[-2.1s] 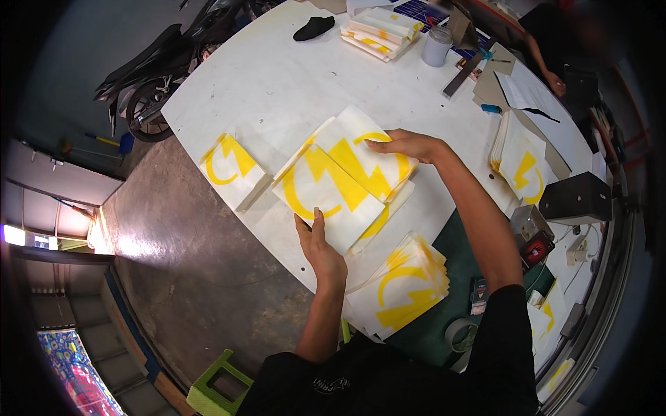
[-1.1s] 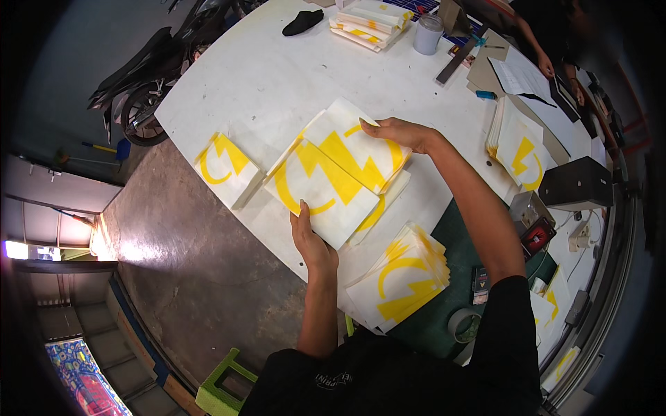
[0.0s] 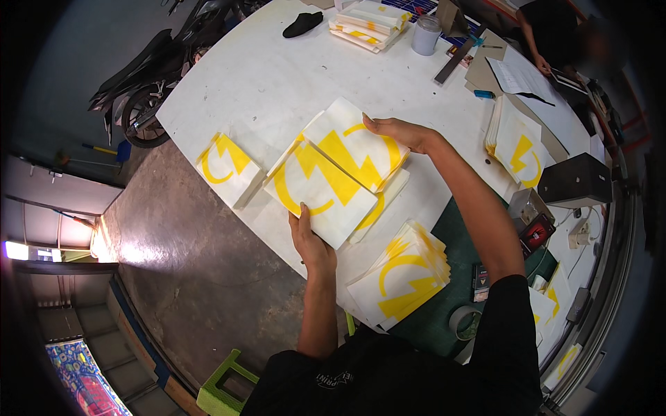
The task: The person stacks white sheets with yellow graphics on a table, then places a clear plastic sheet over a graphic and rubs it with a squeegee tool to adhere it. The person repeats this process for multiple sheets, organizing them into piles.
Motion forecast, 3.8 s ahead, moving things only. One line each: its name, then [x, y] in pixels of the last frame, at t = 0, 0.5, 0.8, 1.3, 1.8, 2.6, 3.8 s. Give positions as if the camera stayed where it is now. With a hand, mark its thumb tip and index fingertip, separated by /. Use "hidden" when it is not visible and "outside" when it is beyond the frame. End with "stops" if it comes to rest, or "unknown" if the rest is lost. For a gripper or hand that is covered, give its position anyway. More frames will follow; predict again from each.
fanned stack of white sheets with yellow lightning logo: [401, 278] [401, 278] [401, 278] [401, 278] [403, 275] [429, 309] [440, 305]
left hand: [301, 205]/[302, 193] [301, 205]/[301, 197] [295, 210]/[296, 197] [395, 272]/[375, 252] [392, 281]/[380, 271] [415, 312]/[398, 269] [408, 300]/[408, 289]
right hand: [361, 120]/[362, 133] [358, 120]/[361, 128] [389, 101]/[389, 106] [417, 307]/[437, 296] [405, 302]/[412, 289] [435, 312]/[456, 281] [443, 321]/[466, 300]

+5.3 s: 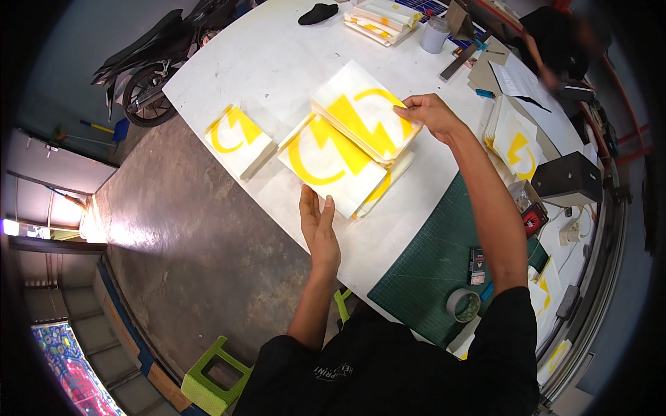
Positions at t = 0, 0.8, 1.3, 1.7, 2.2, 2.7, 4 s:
left hand: [329, 200]/[308, 186] [336, 190]/[312, 179] [329, 187]/[303, 182] [333, 180]/[310, 178] [297, 192]/[271, 192] [226, 151]/[231, 162] [228, 145]/[237, 151]
right hand: [395, 111]/[396, 113] [391, 122]/[393, 116] [372, 143]/[373, 106] unknown

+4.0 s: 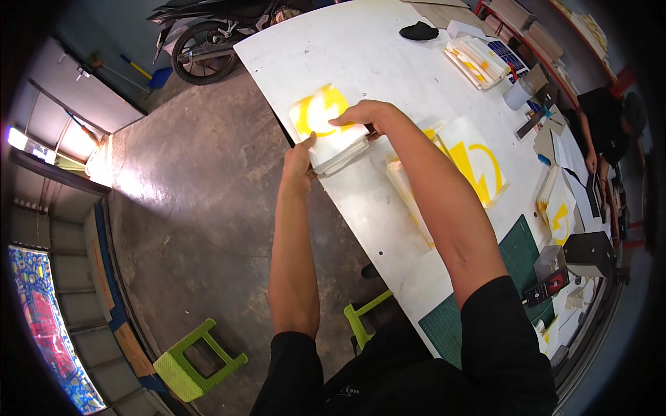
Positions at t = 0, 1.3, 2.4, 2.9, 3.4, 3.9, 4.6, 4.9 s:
thick stack of white sheets with yellow lightning logo: [328, 127] [463, 340] [448, 347] [442, 345] [457, 338] [476, 332] [484, 316] [486, 311]
left hand: [314, 132]/[317, 141] [462, 327]/[461, 283] [449, 297]/[458, 302] [445, 309]/[441, 297] [452, 329]/[462, 287] [457, 311]/[471, 296] [463, 323]/[461, 306] [466, 320]/[461, 298]
right hand: [329, 127]/[343, 128] [483, 326]/[478, 305] [476, 330]/[467, 318] [471, 333]/[464, 316] [464, 329]/[468, 314] [477, 341]/[485, 321] [480, 338]/[489, 318] [484, 332]/[491, 316]

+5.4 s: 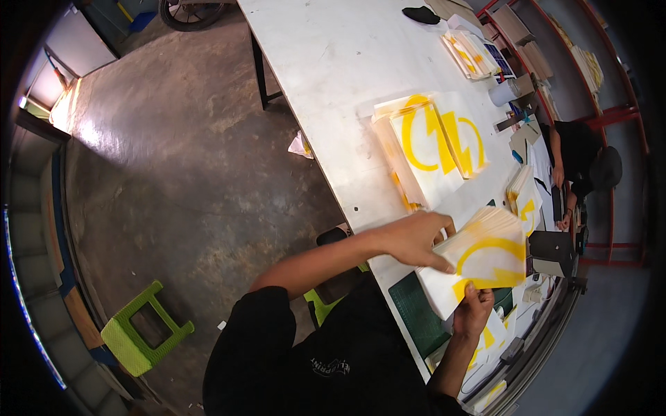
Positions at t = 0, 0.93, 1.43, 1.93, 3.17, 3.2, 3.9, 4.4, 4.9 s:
thick stack of white sheets with yellow lightning logo: [477, 260] [445, 107] [432, 104] [429, 104] [424, 109] [424, 109] [419, 106] [403, 99] [389, 87]
left hand: [447, 272]/[447, 240] [435, 91]/[419, 84] [421, 87]/[407, 85] [419, 89]/[405, 87] [417, 94]/[402, 94] [416, 95]/[402, 94] [423, 86]/[399, 93] [419, 80]/[392, 81] [402, 62]/[384, 63]
right hand: [469, 286]/[474, 272] [454, 125]/[451, 126] [442, 119]/[439, 125] [437, 120]/[435, 127] [438, 125]/[434, 132] [438, 125]/[434, 133] [462, 244]/[470, 229] [476, 299]/[481, 289] [494, 363]/[496, 356]

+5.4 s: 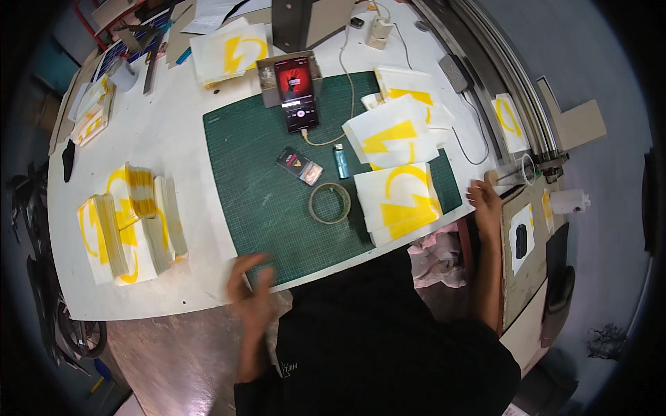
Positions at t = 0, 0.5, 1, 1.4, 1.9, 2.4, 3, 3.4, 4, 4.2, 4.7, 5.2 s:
thick stack of white sheets with yellow lightning logo: [399, 203] [395, 205] [415, 226] [313, 264] [263, 228] [265, 243] [282, 248] [292, 250] [270, 247] [247, 247] [248, 264] [262, 268]
left hand: [259, 270]/[253, 253] [366, 227]/[359, 220] [383, 254]/[347, 220] [315, 297]/[277, 242] [267, 260]/[246, 246] [273, 271]/[219, 241] [282, 266]/[240, 240] [281, 267]/[235, 244] [260, 270]/[246, 254] [261, 271]/[249, 247] [230, 307]/[183, 252] [258, 269]/[249, 262]
right hand: [471, 185]/[473, 182] [413, 199]/[417, 201] [432, 218]/[431, 203] [338, 248]/[330, 220] [291, 246]/[278, 221] [296, 241]/[282, 201] [301, 236]/[293, 199] [313, 214]/[290, 206] [302, 241]/[293, 222] [288, 237]/[278, 222] [289, 247]/[278, 243] [275, 238]/[247, 224]

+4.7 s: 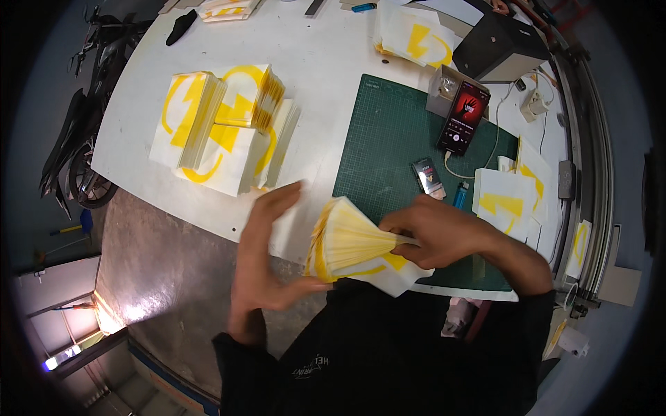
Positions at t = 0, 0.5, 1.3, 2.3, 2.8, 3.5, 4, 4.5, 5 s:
thick stack of white sheets with yellow lightning logo: [185, 120] [185, 120] [185, 120] [211, 108] [210, 109] [210, 107] [206, 111] [200, 115] [200, 115]
thick stack of white sheets with yellow lightning logo: [364, 248] [377, 260] [354, 184] [253, 113] [252, 115] [250, 116] [252, 113] [246, 115] [244, 115]
left hand: [331, 283]/[304, 196] [362, 254]/[353, 242] [314, 190]/[316, 193] [169, 90]/[186, 106] [181, 97]/[190, 112] [186, 96]/[191, 109] [182, 92]/[189, 110] stops
right hand: [402, 252]/[393, 241] [396, 236]/[372, 206] [385, 200]/[381, 172] [274, 118]/[282, 115] [271, 120]/[281, 120] [270, 117]/[278, 124] [285, 117]/[288, 130] [250, 121]/[273, 115] [237, 131]/[274, 117]

